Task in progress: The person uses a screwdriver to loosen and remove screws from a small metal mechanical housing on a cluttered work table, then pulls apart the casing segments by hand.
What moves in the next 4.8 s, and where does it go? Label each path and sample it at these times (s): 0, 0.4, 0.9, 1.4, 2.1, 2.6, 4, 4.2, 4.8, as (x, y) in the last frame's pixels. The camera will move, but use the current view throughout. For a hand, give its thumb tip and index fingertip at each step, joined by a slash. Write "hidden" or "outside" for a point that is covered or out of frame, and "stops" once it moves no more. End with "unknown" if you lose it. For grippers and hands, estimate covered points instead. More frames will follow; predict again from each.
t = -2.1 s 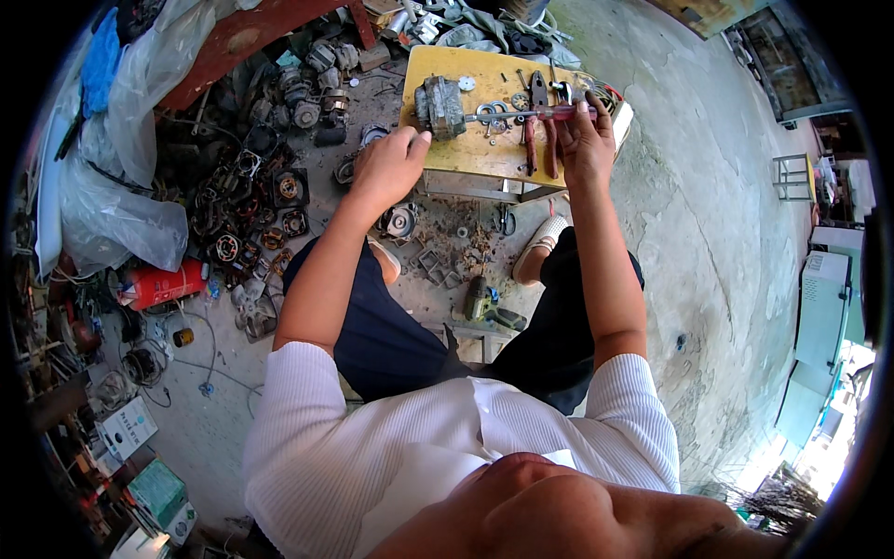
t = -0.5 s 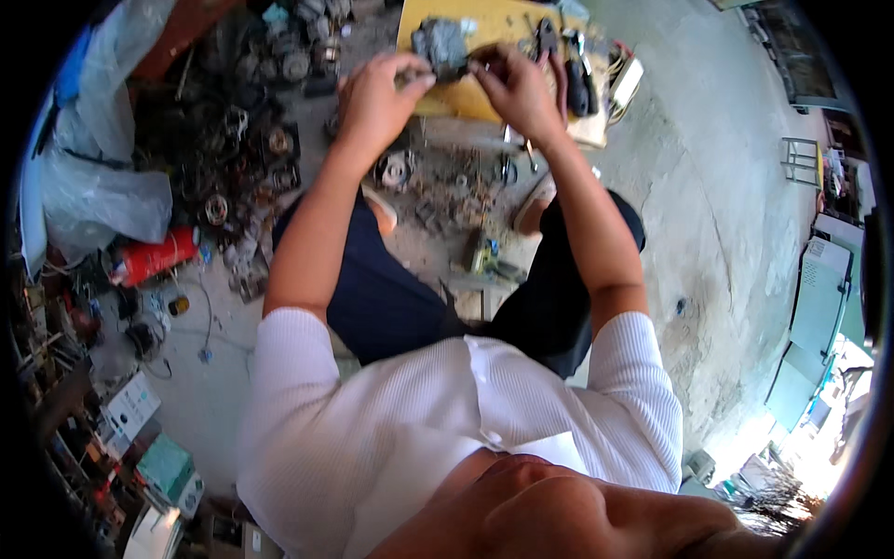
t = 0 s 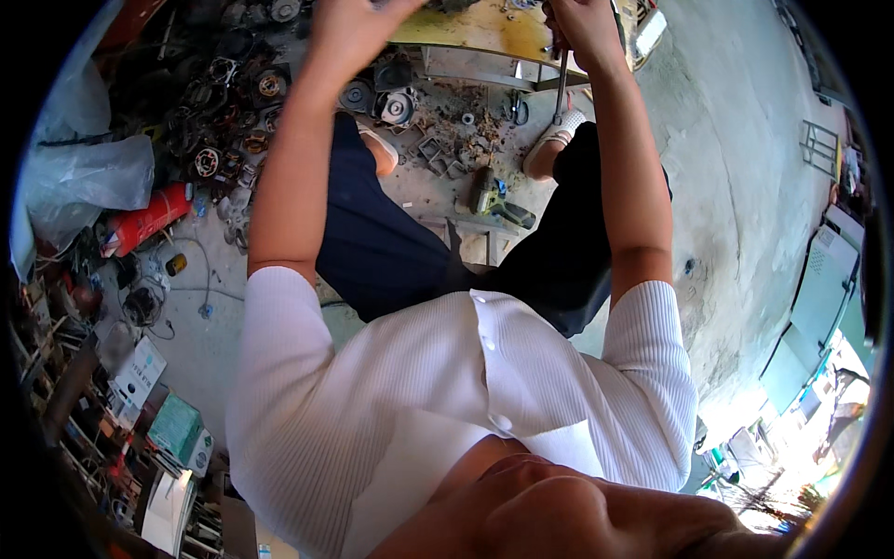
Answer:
red-handled screwdriver: (564, 59) (599, 73) (606, 62) (630, 71) (607, 66) (601, 37) (545, 6) (550, 3) (556, 4)
left hand: outside (267, 104)/(254, 107) (329, 185)/(312, 185) (362, 106)/(344, 100) (542, 201)/(541, 182) (500, 183)/(491, 174) (445, 4)/outside outside outside
right hand: outside outside outside outside outside (661, 1)/outside outside/(588, 1) outside/(597, 0) outside/(608, 1)

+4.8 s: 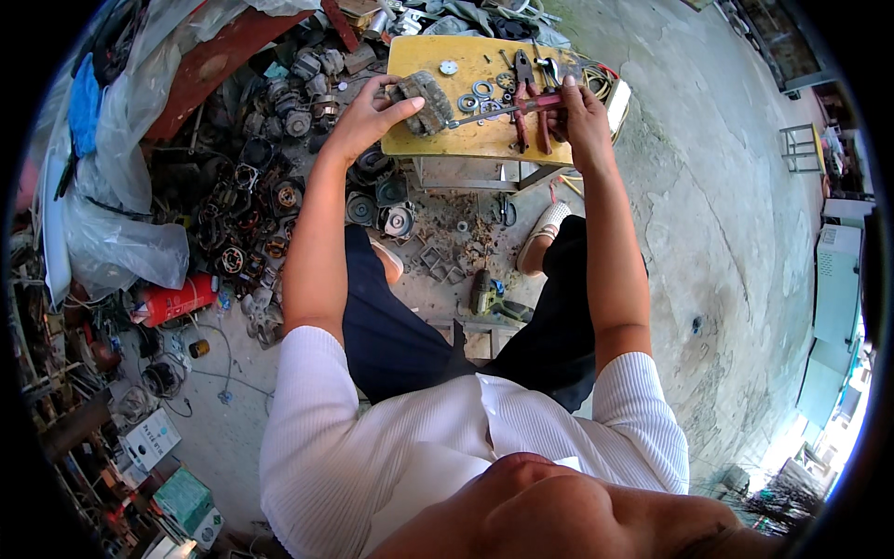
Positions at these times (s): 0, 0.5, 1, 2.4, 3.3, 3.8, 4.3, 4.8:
red-handled screwdriver: (508, 109) (506, 107) (502, 117) (507, 87) (496, 80) (496, 79) (494, 78) (491, 87)
left hand: (421, 104)/(397, 79) (420, 109)/(394, 79) (422, 122)/(404, 90) (432, 116)/(405, 75) (414, 88)/(402, 80) (425, 135)/(397, 78) (425, 139)/(395, 83) (410, 150)/(388, 91)
right hand: (568, 77)/(552, 93) (566, 76)/(551, 93) (557, 81)/(541, 99) (574, 69)/(560, 79) (555, 73)/(548, 89) (553, 73)/(539, 81) (549, 72)/(541, 76) (546, 72)/(538, 93)

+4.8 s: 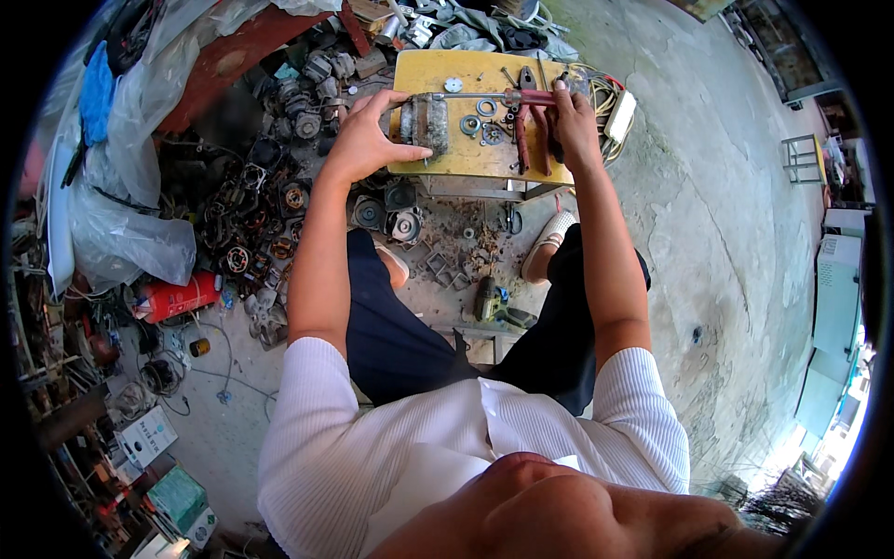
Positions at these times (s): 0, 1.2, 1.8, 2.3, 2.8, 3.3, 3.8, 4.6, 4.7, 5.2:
right hand: (557, 83)/(548, 103) (559, 92)/(548, 88) stops

